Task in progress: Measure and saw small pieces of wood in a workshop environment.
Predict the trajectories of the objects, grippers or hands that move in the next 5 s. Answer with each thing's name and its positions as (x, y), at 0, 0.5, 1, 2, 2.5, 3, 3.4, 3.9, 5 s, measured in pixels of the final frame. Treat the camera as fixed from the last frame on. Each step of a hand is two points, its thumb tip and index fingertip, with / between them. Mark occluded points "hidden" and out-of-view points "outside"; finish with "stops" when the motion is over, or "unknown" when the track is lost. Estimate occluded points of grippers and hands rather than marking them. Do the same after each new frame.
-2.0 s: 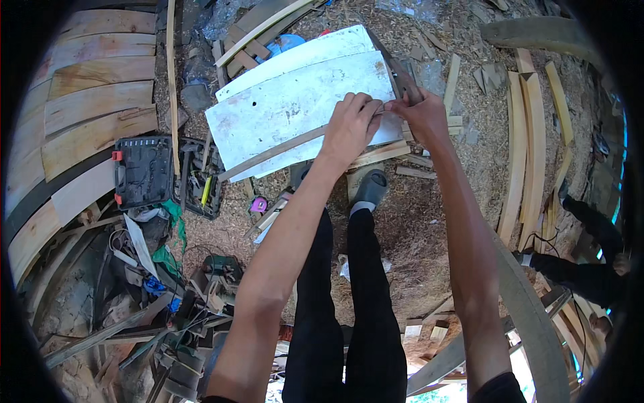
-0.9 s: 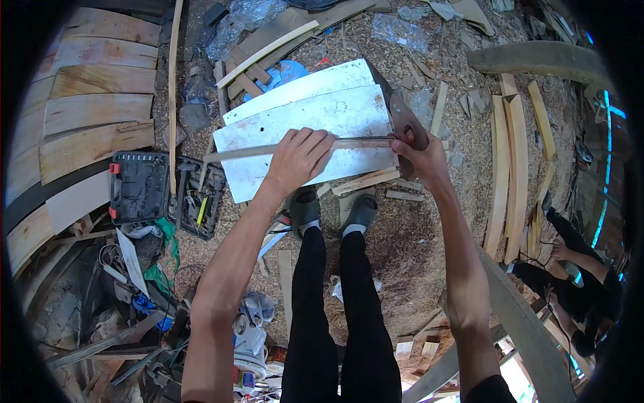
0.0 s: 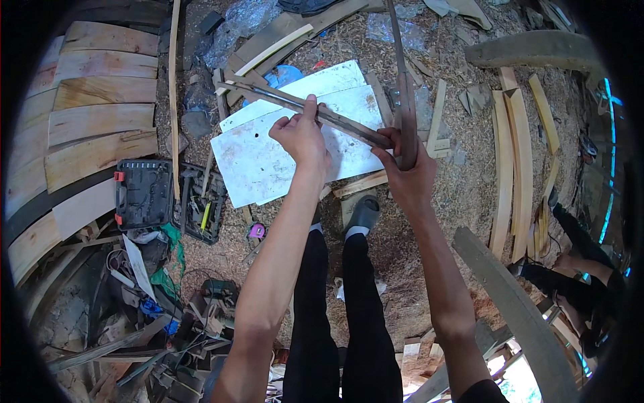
curved wooden strip: (307, 106) (316, 97) (341, 147) (344, 141) (322, 139) (314, 137) (320, 134) (322, 136) (306, 136)
curved wooden strip: (305, 112) (309, 99) (335, 142) (343, 143) (320, 142) (312, 140) (319, 137) (319, 139) (313, 134)
hand saw with wooden handle: (406, 96) (367, 147) (427, 77) (428, 92) (442, 107) (433, 107) (423, 100) (448, 96) (329, 218)
left hand: (306, 100)/(294, 106) (308, 99)/(306, 96) (328, 165)/(331, 150) (310, 163)/(316, 150) (283, 151)/(275, 139) (245, 168)/(237, 160) (241, 165)/(236, 158) (242, 165)/(237, 158) (242, 265)/(247, 258)
right hand: (375, 149)/(393, 145) (356, 177)/(368, 158) (414, 83)/(425, 92) (409, 105)/(420, 103) (406, 113)/(417, 114) (404, 112)/(409, 113) (416, 114)/(414, 112) (445, 116)/(442, 122) (355, 247)/(345, 241)

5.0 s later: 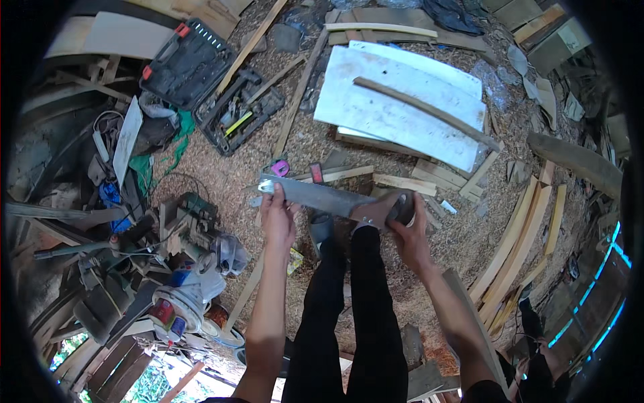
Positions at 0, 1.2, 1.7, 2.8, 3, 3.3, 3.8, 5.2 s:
curved wooden strip: (428, 109) (428, 109) (428, 109) (428, 109) (428, 109) (428, 109) (439, 114) (418, 76)
metal try square with red handle: (316, 179) (316, 179) (266, 197) (278, 200) (293, 202) (399, 169) (537, 131) (503, 69)
left hand: (276, 185)/(282, 182) (300, 209)/(299, 205) (270, 183)/(266, 181) (253, 203)/(256, 204) (251, 193)/(260, 193) (318, 132)/(317, 127) (346, 87)/(340, 74) (325, 50)/(322, 52)
right hand: (399, 228)/(394, 217) (373, 202)/(378, 190) (316, 164)/(311, 154) (316, 200)/(313, 190) (334, 211)/(332, 200) (434, 214)/(433, 208) (492, 155)/(496, 146) (485, 110)/(483, 109)

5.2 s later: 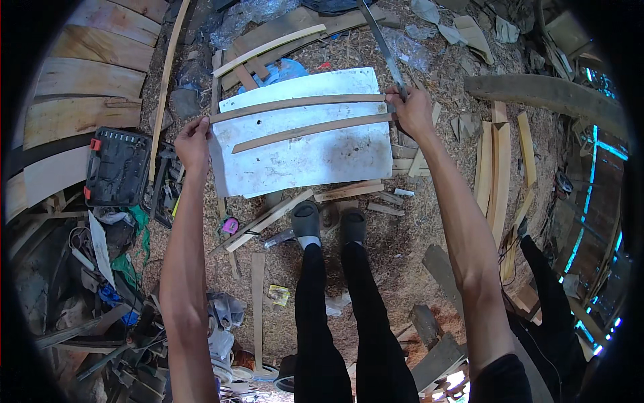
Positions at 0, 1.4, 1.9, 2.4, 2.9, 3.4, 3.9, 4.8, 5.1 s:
curved wooden strip: (317, 128) (317, 128) (317, 128) (309, 155) (306, 176) (309, 175) (302, 174) stops
metal try square with red handle: (382, 48) (386, 49) (417, 67) (406, 92) (400, 117) (404, 120) (410, 112) (319, 246) (270, 264)
left hand: (206, 117)/(206, 117) (206, 115)/(207, 117) (219, 143)/(222, 142) (222, 177)/(218, 170) (218, 190)/(214, 181) (218, 190)/(214, 183) (229, 190)/(215, 179) (331, 255)/(330, 251) (274, 265)/(278, 270)
right hand: (391, 95)/(389, 94) (390, 95)/(391, 92) (415, 107)/(419, 107) (402, 137)/(404, 136) (395, 165)/(397, 161) (395, 168)/(396, 165) (409, 159)/(409, 158) (343, 259)/(340, 251) (314, 254)/(316, 251)

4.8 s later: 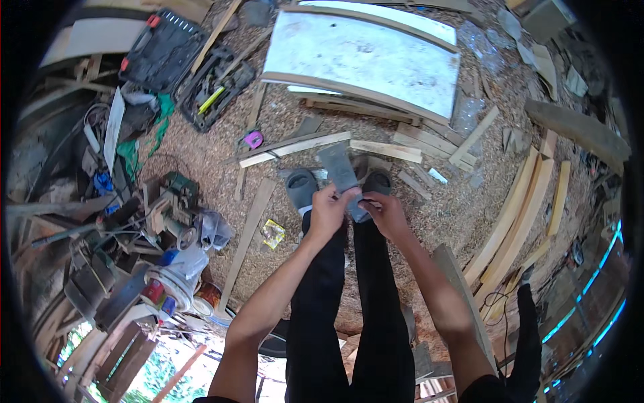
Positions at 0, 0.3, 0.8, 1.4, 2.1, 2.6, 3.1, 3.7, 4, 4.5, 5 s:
metal try square with red handle: (343, 179) (281, 188) (250, 202) (271, 197) (311, 165) (404, 152) (401, 113) (409, 101) (403, 96) (432, 76) (435, 77)
black pen: hidden hidden hidden (313, 186) (396, 180) (467, 153) (452, 179) (447, 169) (448, 170) (472, 170) (469, 167)
left hand: (354, 191)/(353, 188) (285, 187)/(287, 196) (244, 194)/(251, 195) (264, 189)/(272, 191) (315, 157)/(320, 169) (406, 160)/(388, 154) (409, 116)/(396, 91) (431, 126)/(433, 102) (419, 127)/(417, 106) (427, 128)/(437, 112) (427, 124)/(437, 115)
right hand: (363, 205)/(362, 195) (331, 195)/(333, 194) (328, 201)/(327, 201) (313, 187)/(316, 184) (390, 180)/(394, 181) (461, 144)/(452, 144) (452, 157)/(442, 156) (450, 146)/(439, 145) (450, 148)/(438, 147) (481, 150)/(472, 147) (478, 146)/(469, 143)

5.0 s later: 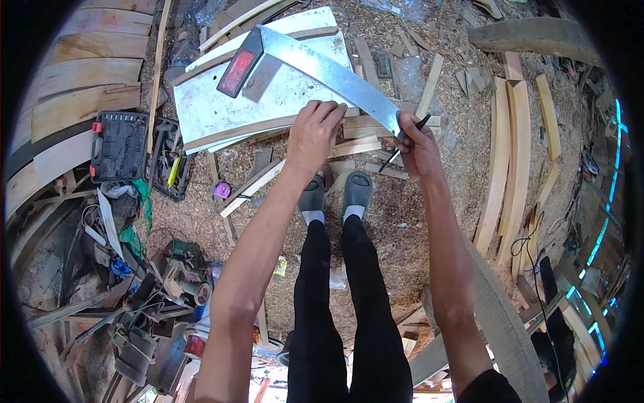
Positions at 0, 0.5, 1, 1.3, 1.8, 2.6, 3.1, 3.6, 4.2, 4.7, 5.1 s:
metal try square with red handle: (324, 69) (307, 98) (310, 100) stops
black pen: (406, 142) (384, 152) (382, 156) (382, 156) (382, 157) (413, 155) (413, 142) (427, 132) (402, 139) (392, 132) (389, 133)
left hand: (339, 120)/(344, 107) (336, 122)/(307, 89) (340, 126)/(312, 94) (341, 124)/(314, 93) (339, 125)/(315, 94) (343, 126)/(318, 98) stops
right hand: (405, 115)/(396, 116) (377, 128)/(371, 129) (376, 133)/(369, 133) (376, 131)/(370, 132) (376, 131)/(369, 132) (408, 130)/(400, 128) (415, 117)/(405, 111) (425, 110)/(400, 115) (387, 132)/(386, 122) (378, 128)/(378, 116) (377, 128)/(376, 116)

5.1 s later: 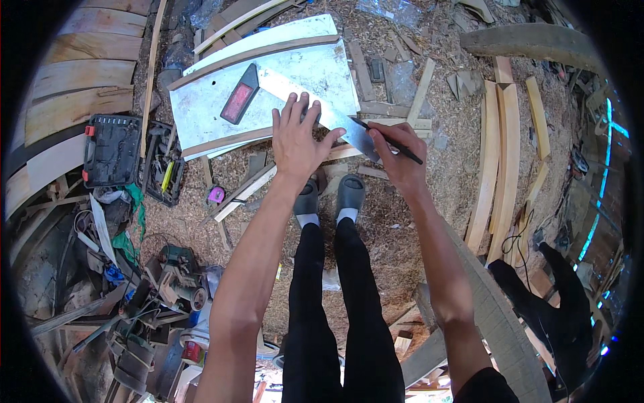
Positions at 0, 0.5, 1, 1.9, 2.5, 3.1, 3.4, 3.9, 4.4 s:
metal try square with red handle: (314, 107) (314, 109) (315, 108) (315, 108) (293, 109) (285, 209) (272, 210) (259, 210) (253, 214)
black pen: (386, 139) (382, 146) (407, 149) (398, 157) (390, 167) (348, 189) (307, 175) (283, 177) (244, 185)
left hand: (343, 132)/(316, 105) (341, 132)/(316, 105) (339, 132)/(315, 107) (337, 129)/(313, 104) (237, 102)/(219, 78) (253, 230)/(237, 225) (257, 233)/(245, 233) (252, 228)/(241, 230) (242, 231)/(233, 232)
right hand: (374, 135)/(374, 123) (369, 138)/(368, 127) (392, 140)/(391, 133) (380, 145)/(379, 144) (373, 161)/(370, 157) (344, 204)/(341, 185) (320, 192)/(308, 181) (294, 191)/(284, 185) (263, 194)/(250, 186)

